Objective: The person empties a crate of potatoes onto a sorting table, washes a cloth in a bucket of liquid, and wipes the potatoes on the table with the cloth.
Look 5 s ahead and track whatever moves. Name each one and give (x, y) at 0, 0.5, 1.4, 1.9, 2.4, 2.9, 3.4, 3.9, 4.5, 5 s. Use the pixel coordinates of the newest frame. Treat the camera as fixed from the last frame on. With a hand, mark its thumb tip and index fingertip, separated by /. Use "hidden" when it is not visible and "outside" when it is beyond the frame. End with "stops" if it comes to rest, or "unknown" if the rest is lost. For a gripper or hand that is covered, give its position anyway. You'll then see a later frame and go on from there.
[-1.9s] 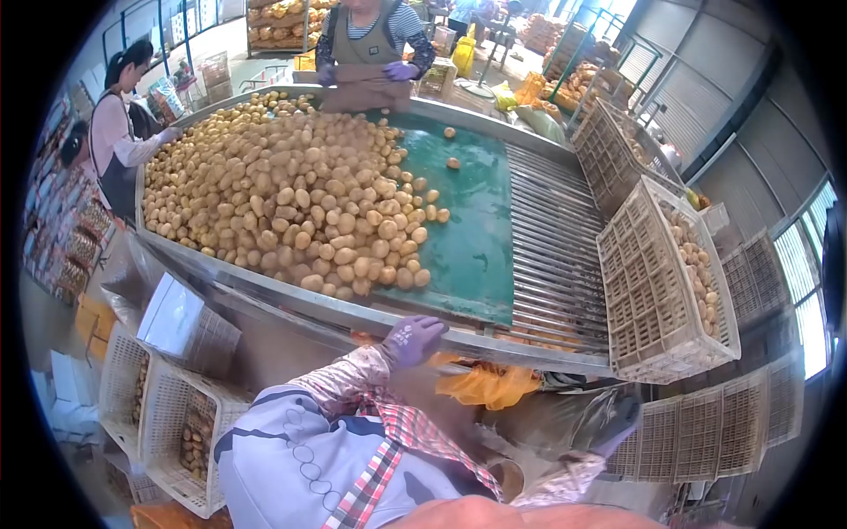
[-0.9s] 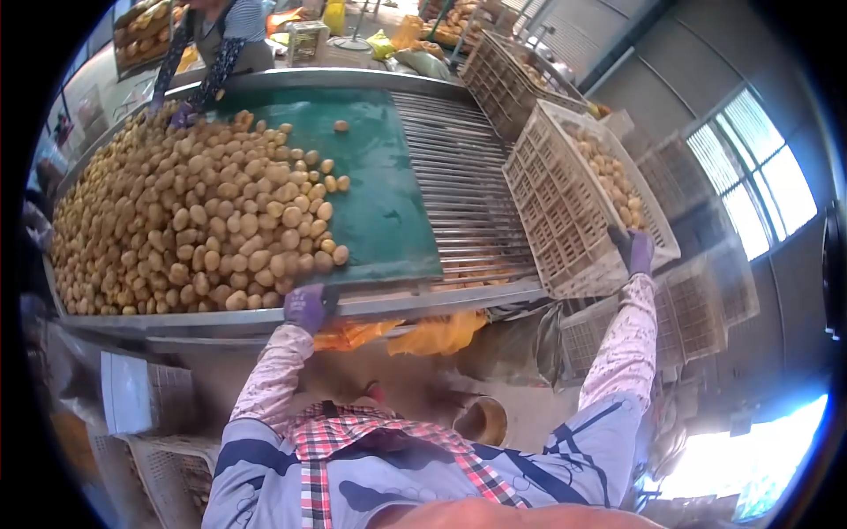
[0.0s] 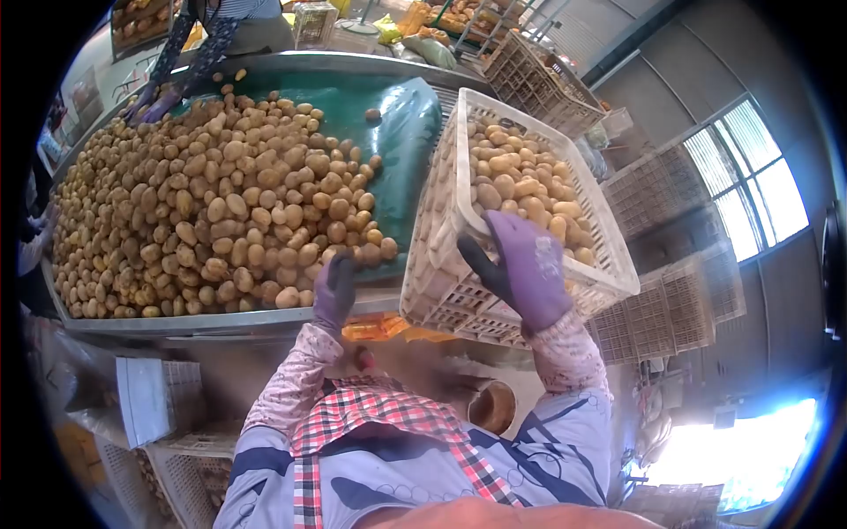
white plastic crate: (513, 218) (544, 205) (490, 243) (479, 218) (458, 204) (345, 149) (266, 90) (203, 91) (210, 74) (207, 70)
crate-load of potatoes: (527, 188) (542, 188) (498, 220) (476, 207) (459, 208) (330, 123) (181, 129) hidden hidden hidden
left hand: (350, 263)/(354, 256) (535, 261)/(531, 242) (529, 314)/(520, 297) (456, 287)/(469, 255) (397, 279)/(403, 254) (199, 224)/(200, 223) (147, 183)/(168, 191) (141, 183)/(136, 179) (135, 177)/(145, 170) (128, 152)/(129, 149)
right hand: (475, 242)/(496, 228) (621, 260)/(621, 267) (642, 292)/(621, 300) (527, 308)/(515, 300) (487, 292)/(474, 287) (525, 237)/(508, 228) outside outside outside/(378, 5) (330, 44)/(329, 37)

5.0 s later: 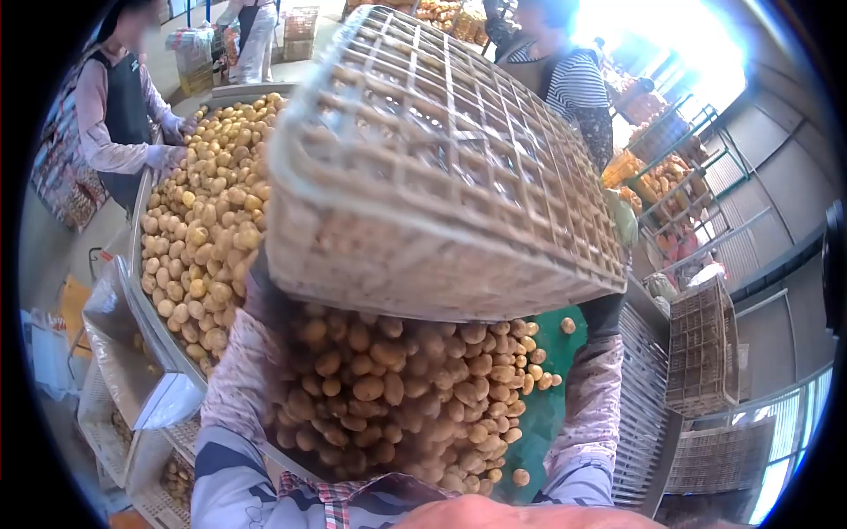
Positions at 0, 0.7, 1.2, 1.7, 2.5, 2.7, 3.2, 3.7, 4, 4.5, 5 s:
white plastic crate: (443, 179) (447, 176) (535, 210) (585, 398) (624, 519) outside outside outside outside outside hidden
left hand: (282, 242)/(288, 222) (281, 142)/(302, 146) (270, 104)/(298, 105) (238, 128)/(264, 122) (610, 374)/(616, 359) (727, 436)/(732, 406) (743, 474)/(743, 463) (711, 486)/(715, 467) outside outside outside
right hand: (599, 271)/(599, 250) (644, 239)/(622, 217) (712, 367)/(702, 340) outside/(725, 528) outside outside outside outside (689, 525)/(707, 513) outside unknown

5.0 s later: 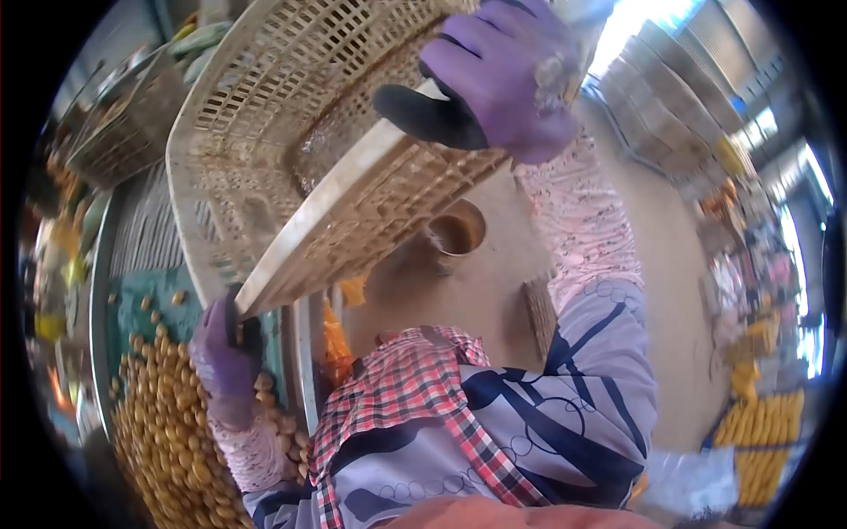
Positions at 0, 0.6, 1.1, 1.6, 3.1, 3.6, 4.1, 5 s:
white plastic crate: (351, 145) (526, 255) (556, 252) (588, 300) (574, 313) (582, 290) hidden hidden
single yellow potato: hidden hidden hidden (531, 223) (576, 256) (535, 219) (478, 386) outside
left hand: (241, 319)/(230, 291) (425, 249)/(432, 235) (504, 208)/(510, 201) (541, 215)/(539, 215) (579, 254)/(578, 253) (546, 223)/(519, 203) (480, 395)/(457, 395) outside
right hand: (392, 90)/(456, 61) (554, 191)/(559, 196) (599, 227)/(603, 233) (639, 256)/(643, 269) (598, 291)/(599, 291) (566, 278)/(564, 280) (493, 389)/(463, 380) (327, 526)/(322, 523)

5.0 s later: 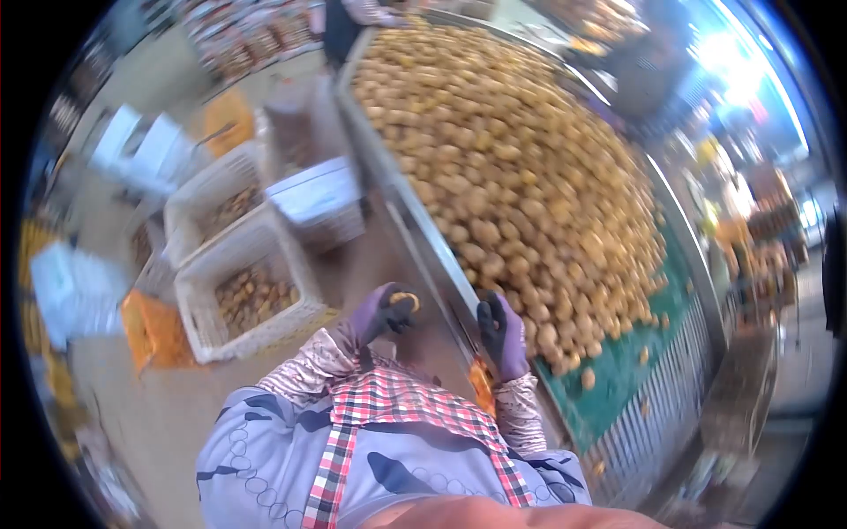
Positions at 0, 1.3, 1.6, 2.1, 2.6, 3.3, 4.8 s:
brown cloth: (459, 486) (459, 486) (459, 486) (459, 486) (459, 486) (474, 522) (445, 500)
left hand: (409, 301)/(414, 298) (458, 218)/(475, 188) (467, 218)/(483, 192) (461, 205)/(470, 191) (541, 432)/(554, 437) (487, 484)/(477, 483) (471, 498)/(464, 495)
right hand: (483, 309)/(484, 300) (568, 319)/(585, 326) (548, 337)/(562, 342) (575, 427)/(587, 437) (446, 499)/(442, 499) outside (445, 501)/(442, 501)

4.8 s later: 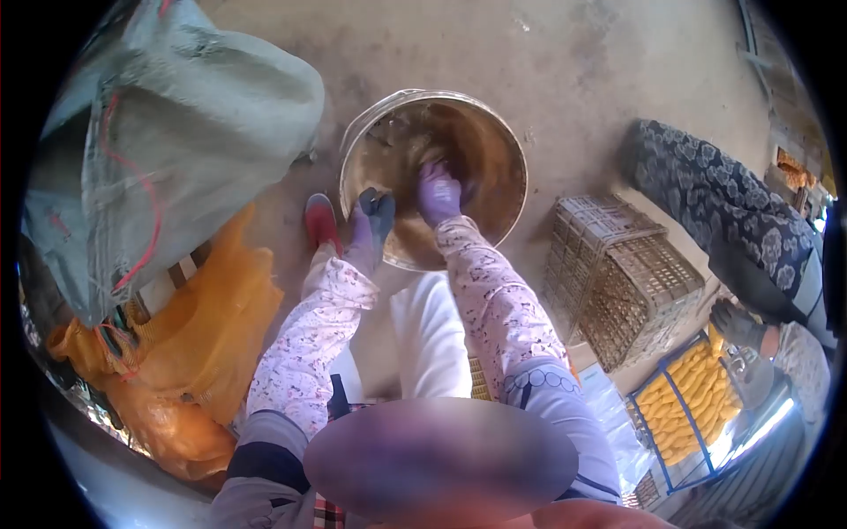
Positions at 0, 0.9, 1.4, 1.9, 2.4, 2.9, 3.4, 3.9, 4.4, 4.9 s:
brown cloth: (426, 156) (430, 193) (402, 190) (432, 179) (421, 185) (407, 197) (415, 165) (414, 165) (417, 205) (416, 190)
left hand: (360, 192)/(373, 187) (390, 162)/(405, 158) (385, 183)/(394, 172) (366, 186)/(370, 180) (402, 165)/(418, 165) (355, 201)/(375, 181) (392, 177)/(390, 156) (376, 169)/(379, 171) (398, 172)/(421, 160) (398, 195)/(417, 193)
right hand: (426, 176)/(432, 168) (464, 263)/(470, 252) (437, 210)/(440, 199) (452, 161)/(452, 163) (430, 237)/(434, 229) (440, 262)/(467, 213) (451, 178)/(454, 163) (420, 184)/(421, 179) (420, 225)/(424, 215) (430, 186)/(442, 179)

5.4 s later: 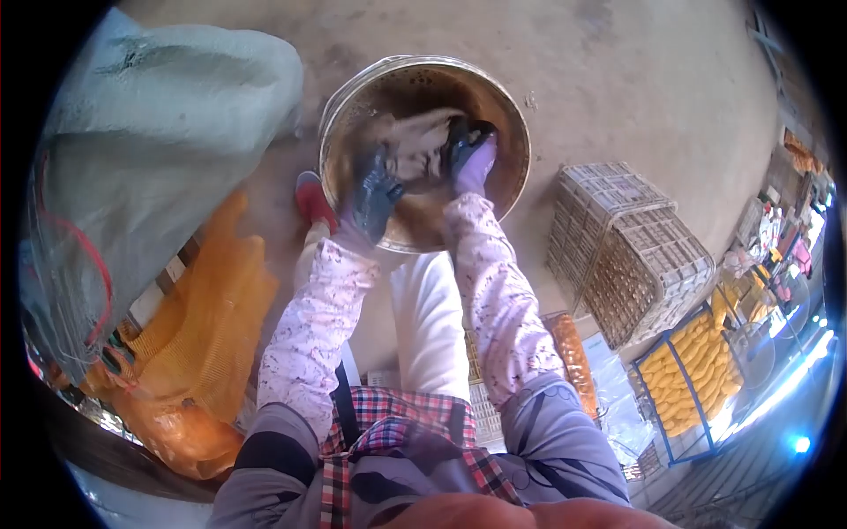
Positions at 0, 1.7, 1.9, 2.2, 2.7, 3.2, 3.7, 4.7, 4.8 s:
brown cloth: (417, 143) (413, 149) (401, 177) (422, 158) (421, 170) (413, 181) (415, 159) (406, 208) (407, 188)
left hand: (380, 179)/(378, 156) (363, 171)/(374, 163) (361, 151)/(384, 144) (383, 162)/(407, 152) (394, 183)/(407, 182) (394, 184)/(414, 171) (365, 156)/(384, 149) (389, 180)/(410, 166) (395, 195)/(412, 176)
right hand: (468, 127)/(462, 128) (424, 150)/(430, 139) (427, 185)/(413, 168) (440, 164)/(442, 156) (438, 166)/(437, 152) (401, 193)/(427, 166) (437, 154)/(433, 148) (414, 251)/(425, 203) (428, 219)/(445, 179)

